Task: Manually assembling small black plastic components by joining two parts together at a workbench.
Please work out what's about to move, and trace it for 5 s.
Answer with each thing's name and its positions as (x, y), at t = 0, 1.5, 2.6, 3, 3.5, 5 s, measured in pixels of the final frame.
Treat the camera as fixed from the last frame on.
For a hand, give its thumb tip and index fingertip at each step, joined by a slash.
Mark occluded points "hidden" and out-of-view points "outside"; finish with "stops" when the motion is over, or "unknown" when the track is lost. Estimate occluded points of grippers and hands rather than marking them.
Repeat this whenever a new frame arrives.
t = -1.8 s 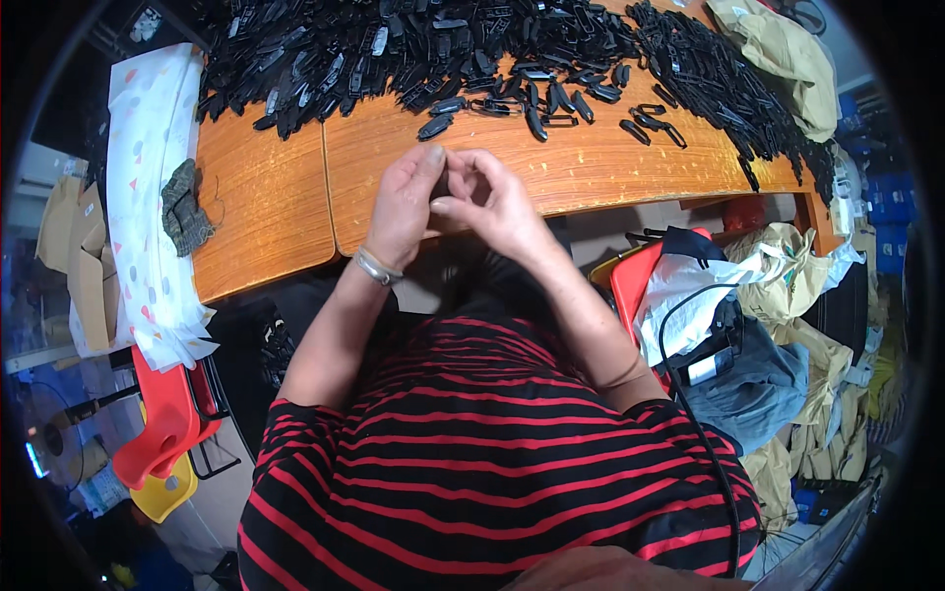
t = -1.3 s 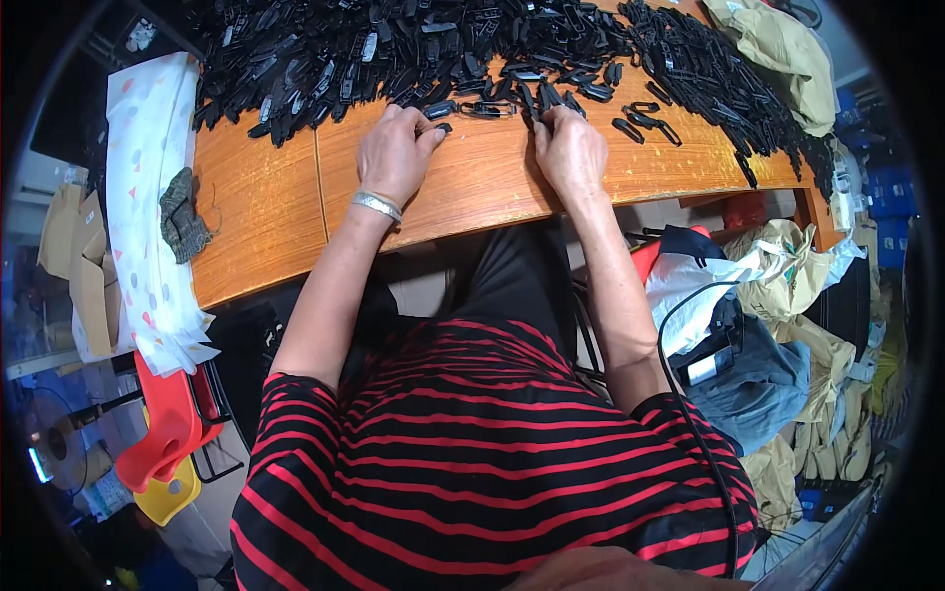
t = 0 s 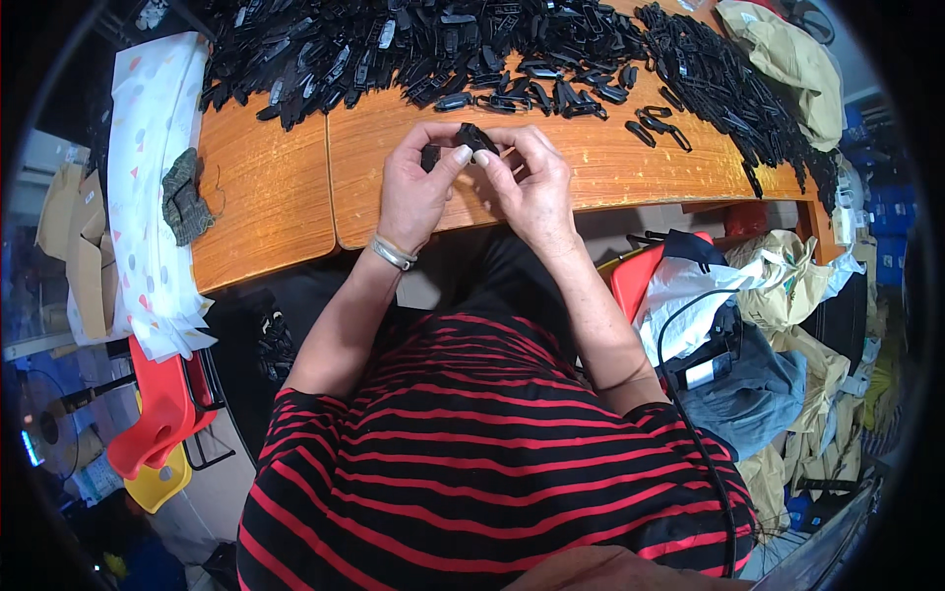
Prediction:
black plastic clip body: (452, 102) (452, 102) (476, 126) (474, 132) (466, 165) hidden
black plastic loop: hidden (507, 116) (505, 127) (491, 137) hidden hidden
black plastic clip body: hidden hidden (427, 97) (427, 97) (427, 97) (452, 126)
left hand: (467, 150)/(462, 132) (418, 120)/(416, 109) (474, 137)/(473, 118) (474, 145)/(473, 123) (458, 136)/(475, 163) (448, 131)/(440, 114)
right hand: (483, 156)/(488, 137) (515, 118)/(519, 104) (497, 135)/(504, 114) (488, 150)/(494, 131) (444, 186)/(471, 152) (482, 125)/(493, 108)

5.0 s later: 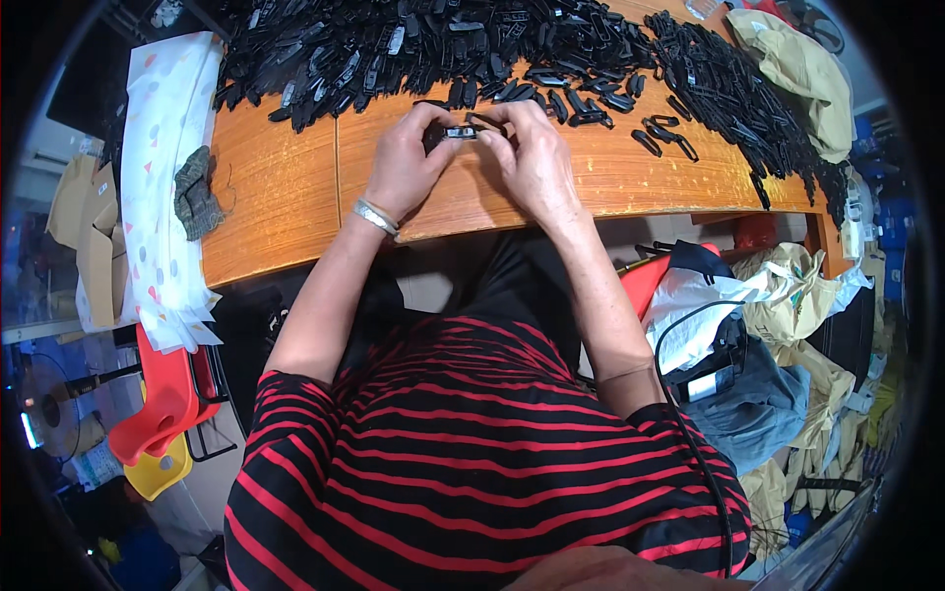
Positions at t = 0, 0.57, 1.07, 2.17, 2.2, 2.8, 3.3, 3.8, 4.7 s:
black plastic clip body: (459, 133) (444, 126) (451, 131) (381, 220) (361, 228) hidden hidden hidden hidden
black plastic clip body: (431, 103) (431, 103) (431, 103) (431, 103) (431, 103) (431, 103) (430, 110) (455, 143) (458, 144)
black plastic loop: hidden hidden hidden hidden hidden (505, 125) (504, 132) (475, 127) (491, 136)
left hand: (455, 138)/(447, 121) (450, 132)/(450, 116) (456, 143)/(456, 122) (377, 190)/(391, 206) (361, 202)/(373, 220) (394, 146)/(389, 133) (427, 115)/(429, 98) (457, 156)/(456, 139) (457, 148)/(461, 136)
right hand: (488, 132)/(500, 115) (480, 139)/(484, 121) (474, 148)/(480, 127) (400, 227)/(406, 183) (402, 231)/(405, 188) (511, 120)/(524, 111) (502, 115)/(518, 109) (489, 123)/(491, 127) (490, 147)/(498, 134)

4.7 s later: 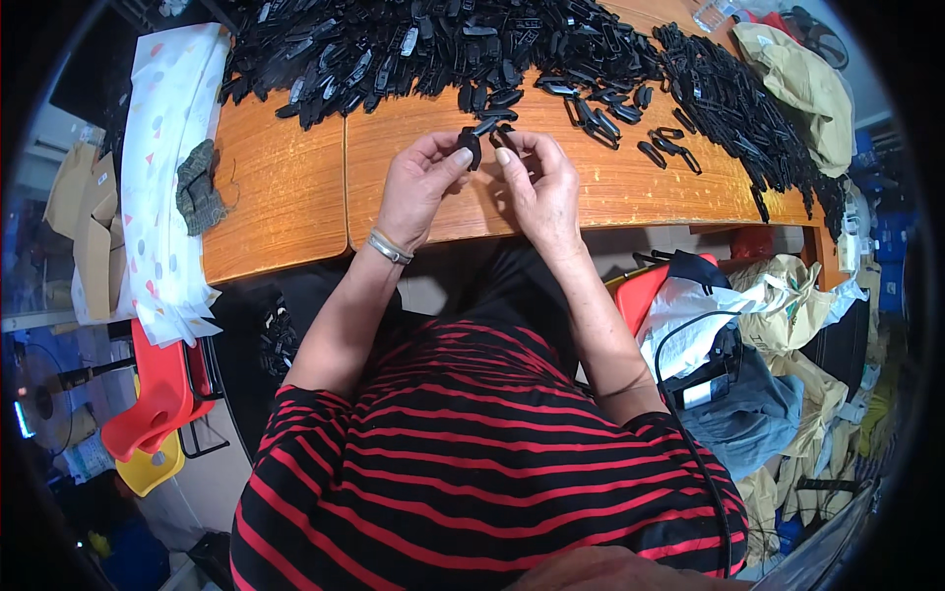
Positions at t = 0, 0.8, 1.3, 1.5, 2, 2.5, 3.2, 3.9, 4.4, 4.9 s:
black plastic clip body: (470, 149) (469, 174) (485, 159) (492, 153) (474, 162) hidden hidden hidden hidden hidden
black plastic clip body: (465, 98) (465, 98) (465, 98) (465, 98) (465, 98) (463, 99) (446, 132) (471, 142) (468, 141) (453, 183)
black plastic loop: hidden hidden hidden hidden hidden hidden (504, 138) (491, 146) (484, 147) hidden
left hand: (466, 153)/(469, 141) (465, 160)/(479, 170) (474, 138)/(490, 148) (499, 160)/(508, 146) (480, 165)/(484, 163) (460, 90)/(461, 84) (435, 117)/(425, 108) (463, 138)/(465, 134) (463, 147)/(466, 134) (445, 152)/(464, 172)
right hand: (499, 153)/(507, 140) (462, 189)/(484, 159) (462, 168)/(481, 133) (475, 163)/(488, 132) (460, 174)/(472, 149) (475, 140)/(483, 129) (508, 158)/(514, 147) (483, 154)/(487, 138) (486, 159)/(488, 143) (438, 200)/(463, 160)

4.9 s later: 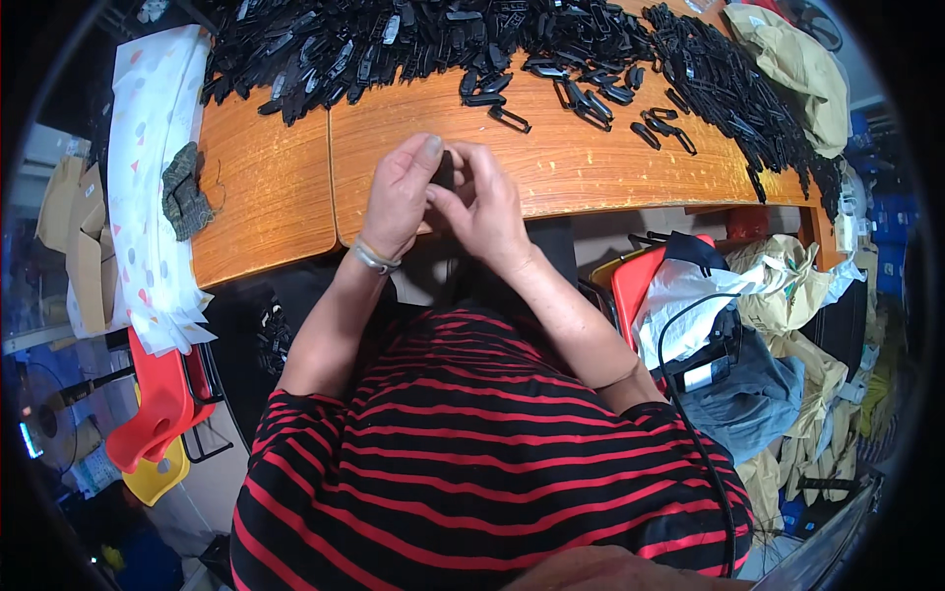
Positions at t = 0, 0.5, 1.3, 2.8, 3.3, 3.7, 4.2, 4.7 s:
black plastic loop: (509, 120) (509, 120) (526, 146) (471, 161) hidden hidden hidden hidden
black plastic clip body: hidden hidden (462, 96) (465, 161) hidden hidden hidden hidden
black plastic loop: hidden hidden hidden hidden hidden (501, 133) (500, 124) (499, 112)
left hand: (434, 140)/(455, 160) (258, 277)/(255, 273) (455, 91)/(457, 87) (456, 139)/(477, 148) (471, 77)/(473, 95) (498, 79)/(482, 77) (482, 111)/(479, 95) (473, 117)/(474, 98)
right hand: (429, 190)/(453, 148) (482, 153)/(493, 130) (518, 154)/(527, 140) (456, 178)/(473, 140) (479, 126)/(482, 109) (505, 127)/(514, 121) (506, 105)/(513, 97) (499, 123)/(504, 96)

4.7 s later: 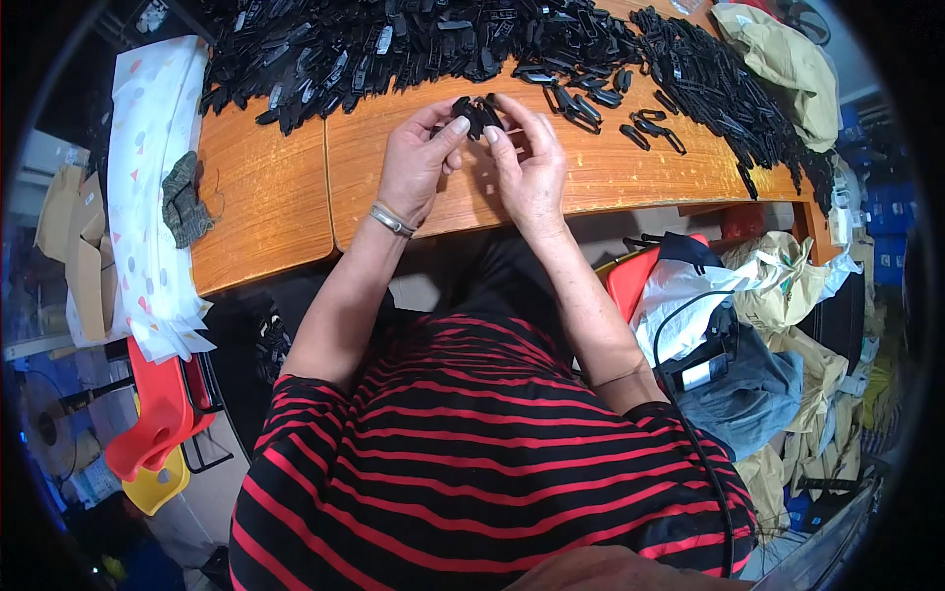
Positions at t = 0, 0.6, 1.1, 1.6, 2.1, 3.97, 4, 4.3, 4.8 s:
black plastic clip body: (464, 115) (464, 130) (382, 203) hidden hidden hidden hidden hidden hidden
black plastic loop: (489, 118) (481, 139) hidden hidden hidden hidden hidden hidden hidden
black plastic loop: hidden (504, 106) (504, 106) (495, 105) (486, 134) (490, 150) (491, 150) (495, 143) (486, 137)
black plastic clip body: hidden hidden hidden hidden hidden (446, 145) (446, 142) (447, 133) (471, 134)
left hand: (464, 123)/(465, 105) (466, 132)/(473, 117) (375, 170)/(392, 196) (359, 151)/(356, 132) (465, 84)/(476, 58) (441, 139)/(433, 132) (444, 140)/(436, 132) (451, 140)/(446, 125) (469, 139)/(468, 121)
right hand: (489, 128)/(493, 102) (474, 151)/(482, 127) (394, 216)/(411, 183) (498, 119)/(503, 100) (485, 141)/(501, 132) (490, 158)/(504, 148) (490, 158)/(505, 148) (493, 155)/(507, 146) (484, 150)/(494, 137)

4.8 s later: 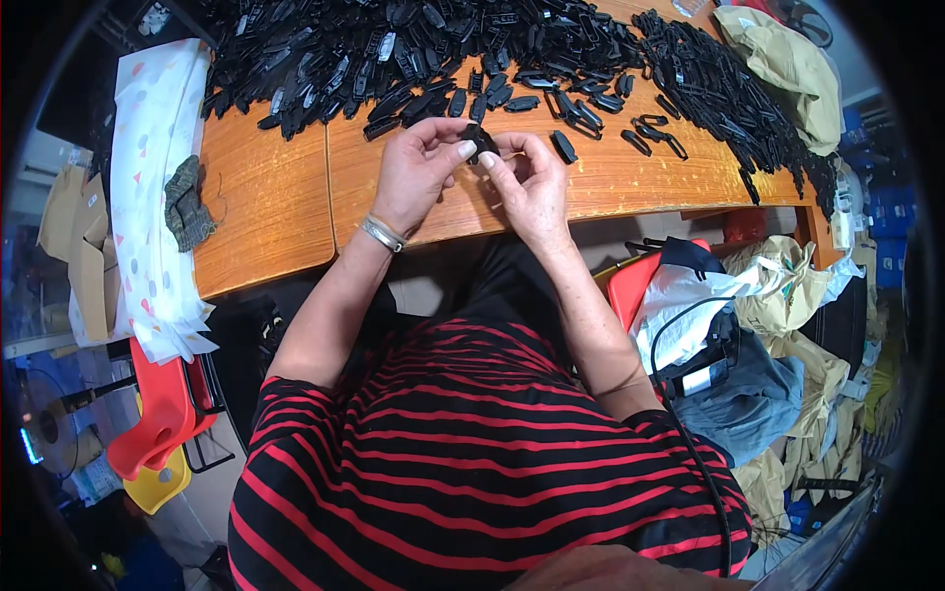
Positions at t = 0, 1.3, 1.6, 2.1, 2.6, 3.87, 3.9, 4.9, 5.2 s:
black plastic clip body: (564, 146) hidden (546, 139) (509, 132) (502, 133) (424, 200) (398, 216) hidden hidden
black plastic loop: (585, 127) (583, 123) (583, 122) (528, 130) (524, 132) hidden hidden hidden hidden
black plastic clip body: hidden hidden hidden (521, 104) (521, 104) (521, 104) (521, 104) (535, 111) (527, 125)
black plastic loop: hidden hidden hidden (551, 104) (551, 104) (551, 104) (551, 104) (557, 130) (556, 134)
left hand: (469, 145)/(468, 127) (555, 146)/(560, 141) (539, 139)/(536, 127) (518, 135)/(524, 129) (503, 137)/(505, 119) (422, 168)/(436, 191) (393, 177)/(407, 203) (527, 111)/(518, 100) (527, 131)/(522, 114)
right hand: (484, 156)/(494, 142) (578, 127)/(583, 118) (566, 123)/(575, 111) (531, 140)/(540, 125) (522, 147)/(532, 125) (433, 208)/(451, 181) (427, 219)/(437, 191) (562, 128)/(571, 128) (557, 143)/(567, 132)

